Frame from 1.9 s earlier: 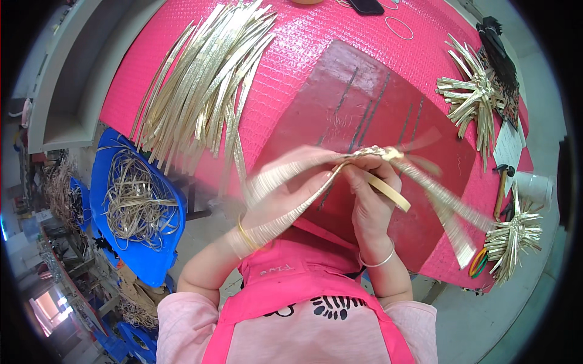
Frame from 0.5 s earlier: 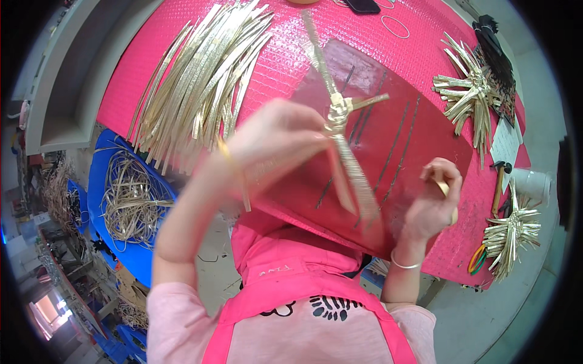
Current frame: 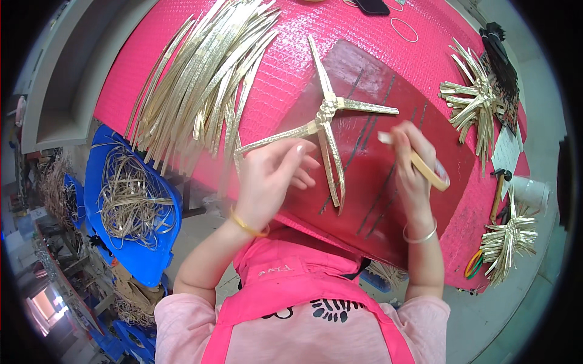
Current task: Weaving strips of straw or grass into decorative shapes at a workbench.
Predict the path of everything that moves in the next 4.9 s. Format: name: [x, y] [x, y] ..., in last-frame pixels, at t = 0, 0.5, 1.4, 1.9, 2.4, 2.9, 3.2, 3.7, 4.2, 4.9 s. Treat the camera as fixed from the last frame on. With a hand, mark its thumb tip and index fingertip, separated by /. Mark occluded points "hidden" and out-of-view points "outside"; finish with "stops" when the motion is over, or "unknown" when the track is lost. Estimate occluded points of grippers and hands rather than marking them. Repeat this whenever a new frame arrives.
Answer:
woven gold strip piece: [325, 113] [329, 141] [334, 141] [366, 171] [325, 131] [329, 138] [315, 126] [361, 131] [484, 100] hidden
thin roll of yellow tape: [428, 170] [394, 140] [379, 174] [383, 185] [388, 197] [393, 201] [395, 195] [419, 174] stops
left hand: [314, 145]/[320, 147] [326, 156]/[333, 157] [313, 165]/[326, 160] [339, 180]/[354, 163] [336, 166]/[345, 155] [327, 176]/[331, 161] [322, 156]/[330, 152] [365, 169]/[368, 157] [252, 52]/[246, 48] [229, 40]/[223, 37]
right hand: [391, 129]/[386, 140] [330, 128]/[340, 126] [321, 161]/[328, 173] [348, 179]/[345, 163] [347, 172]/[352, 166] [339, 169]/[346, 169] [364, 153]/[366, 158] [404, 182]/[416, 156] [507, 102]/[507, 99] [348, 127]/[339, 136]

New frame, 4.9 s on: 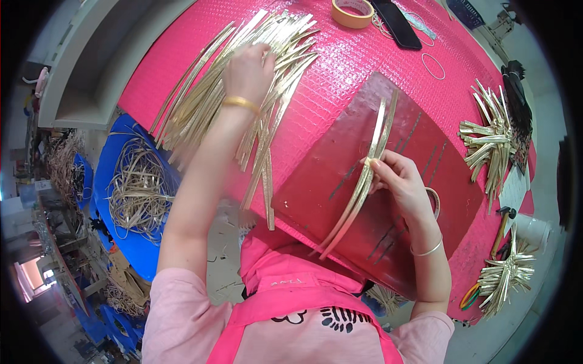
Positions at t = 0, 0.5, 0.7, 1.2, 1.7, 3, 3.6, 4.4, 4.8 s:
taped bundle of gold strips: [369, 164] [374, 183] [381, 180] [377, 183] [371, 167] [364, 155] [371, 132] [362, 139] [364, 143]
taped bundle of gold strips: [267, 52] [316, 67] [334, 91] [354, 148] [351, 161] [347, 149] [353, 128] [346, 137] [345, 155]
left hand: [271, 55]/[266, 52] [313, 71]/[312, 65] [342, 80]/[356, 83] [363, 147]/[360, 135] [352, 171]/[355, 161] [355, 159]/[348, 158] [351, 149]/[347, 155] [341, 152]/[345, 137] [339, 154]/[341, 138]
right hand: [376, 160]/[366, 166] [381, 181]/[369, 184] [387, 181]/[373, 183] [374, 187]/[366, 168] [377, 173]/[378, 159] [363, 178]/[363, 164] [381, 139]/[365, 142] [362, 148]/[355, 144] [366, 149]/[353, 149]

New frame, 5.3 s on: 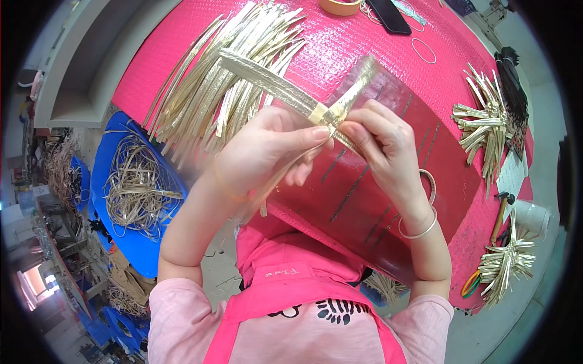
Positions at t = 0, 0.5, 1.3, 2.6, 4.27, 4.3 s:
taped bundle of gold strips: [338, 112] [338, 117] [347, 128] [343, 118] stops
taped bundle of gold strips: [319, 113] [323, 114] [329, 125] [327, 115] [324, 120] [325, 120]
left hand: [324, 129]/[328, 141] [320, 123]/[318, 125] [330, 141]/[338, 142] [325, 138]/[327, 130] [327, 155]/[329, 137] [326, 158]/[326, 136]
right hand: [344, 125]/[351, 119] [343, 133]/[337, 135] [348, 153]/[342, 146] [336, 142]/[336, 139] [343, 151]/[347, 149] [343, 151]/[345, 150]

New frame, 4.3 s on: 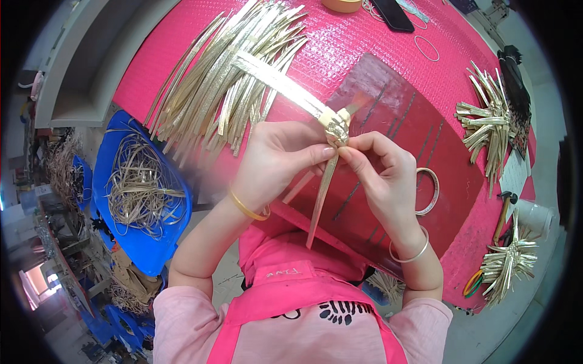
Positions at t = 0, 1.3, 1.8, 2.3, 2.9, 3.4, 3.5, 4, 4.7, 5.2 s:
taped bundle of gold strips: [343, 117] [336, 126] [332, 116] [335, 111] [321, 107] [318, 117] [320, 117] [340, 136] [365, 131] [393, 181]
taped bundle of gold strips: [328, 117] [322, 119] [319, 112] [324, 107] [310, 101] [304, 114] [306, 113] [349, 132] [353, 129] [382, 174]
left hand: [329, 157]/[329, 134] [324, 149]/[332, 149] [318, 146]/[321, 139] [323, 148]/[323, 135] [316, 133]/[316, 134] [322, 147]/[316, 145] [320, 149]/[321, 149] [331, 162]/[335, 163] [347, 169]/[351, 170] [371, 206]/[376, 204]
right hand: [346, 149]/[349, 148] [347, 155]/[344, 147] [339, 149]/[345, 147] [342, 145]/[343, 141] [330, 138]/[326, 132] [335, 145]/[337, 147] [335, 150]/[339, 149] [342, 131]/[337, 123] [415, 201]/[419, 198] [407, 197]/[418, 188]

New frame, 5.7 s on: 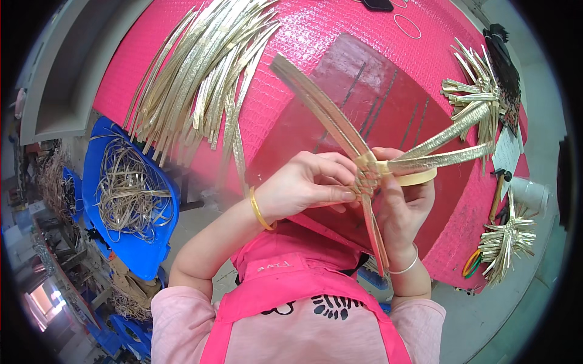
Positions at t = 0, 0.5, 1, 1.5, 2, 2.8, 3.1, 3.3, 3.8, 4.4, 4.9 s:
thin roll of yellow tape: [412, 176] [432, 177] [405, 177] [402, 188] [396, 192] [396, 182] [440, 213] [404, 202] [353, 125] [390, 147] [407, 185]
taped bundle of gold strips: [379, 168] [356, 120] [351, 99] [379, 112] [386, 148] [318, 104] [341, 115] [341, 115] [366, 115] [357, 90] [371, 125]
taped bundle of gold strips: [366, 161] [343, 120] [339, 105] [365, 112] [396, 156] [305, 114] [334, 110] [334, 110] [329, 94] [350, 86] [367, 115]
left hand: [351, 194]/[360, 188] [337, 163]/[344, 160] [341, 150]/[347, 136] [356, 154]/[370, 133] [342, 159]/[354, 152] [340, 157]/[347, 147] [312, 128]/[323, 110] [366, 199]/[359, 185] [308, 164]/[295, 167] [316, 130]/[318, 123] [338, 148]/[345, 142]
right hand: [385, 176]/[395, 169] [387, 152]/[387, 154] [357, 147]/[358, 152] [363, 166]/[357, 153] [358, 170]/[362, 151] [376, 156]/[368, 160] [448, 200]/[419, 165] [386, 194]/[377, 139] [314, 130]/[320, 119] [342, 136]/[355, 134] [375, 159]/[372, 166]

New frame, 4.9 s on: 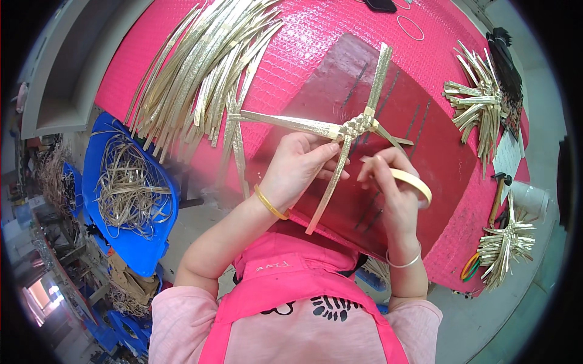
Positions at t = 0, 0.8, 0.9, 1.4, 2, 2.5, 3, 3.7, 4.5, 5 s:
thin roll of yellow tape: [407, 186] [385, 174] [386, 173] [384, 178] [382, 184] [377, 191] [424, 163] [420, 137] stops
taped bundle of gold strips: [372, 126] [364, 132] [364, 132] [397, 193] [332, 115] [356, 119] [333, 107] [363, 113] [440, 116] hidden
taped bundle of gold strips: [368, 115] [360, 121] [360, 121] [402, 177] [345, 110] [351, 112] [323, 98] [356, 107] [436, 111] hidden
left hand: [338, 147]/[346, 142] [328, 163]/[337, 158] [329, 163]/[338, 158] [343, 171]/[366, 150] [336, 162]/[340, 147] [314, 168]/[318, 157] [296, 150]/[307, 146] [343, 163]/[340, 163] [354, 200]/[350, 160] [261, 54]/[251, 51]
right hand: [375, 159]/[372, 166] [342, 153]/[341, 163] [341, 154]/[340, 164] [348, 178]/[349, 165] [347, 165]/[343, 162] [330, 168]/[334, 166] [406, 155]/[394, 164] [347, 185]/[349, 184] [414, 155]/[413, 148] [465, 115]/[463, 101]

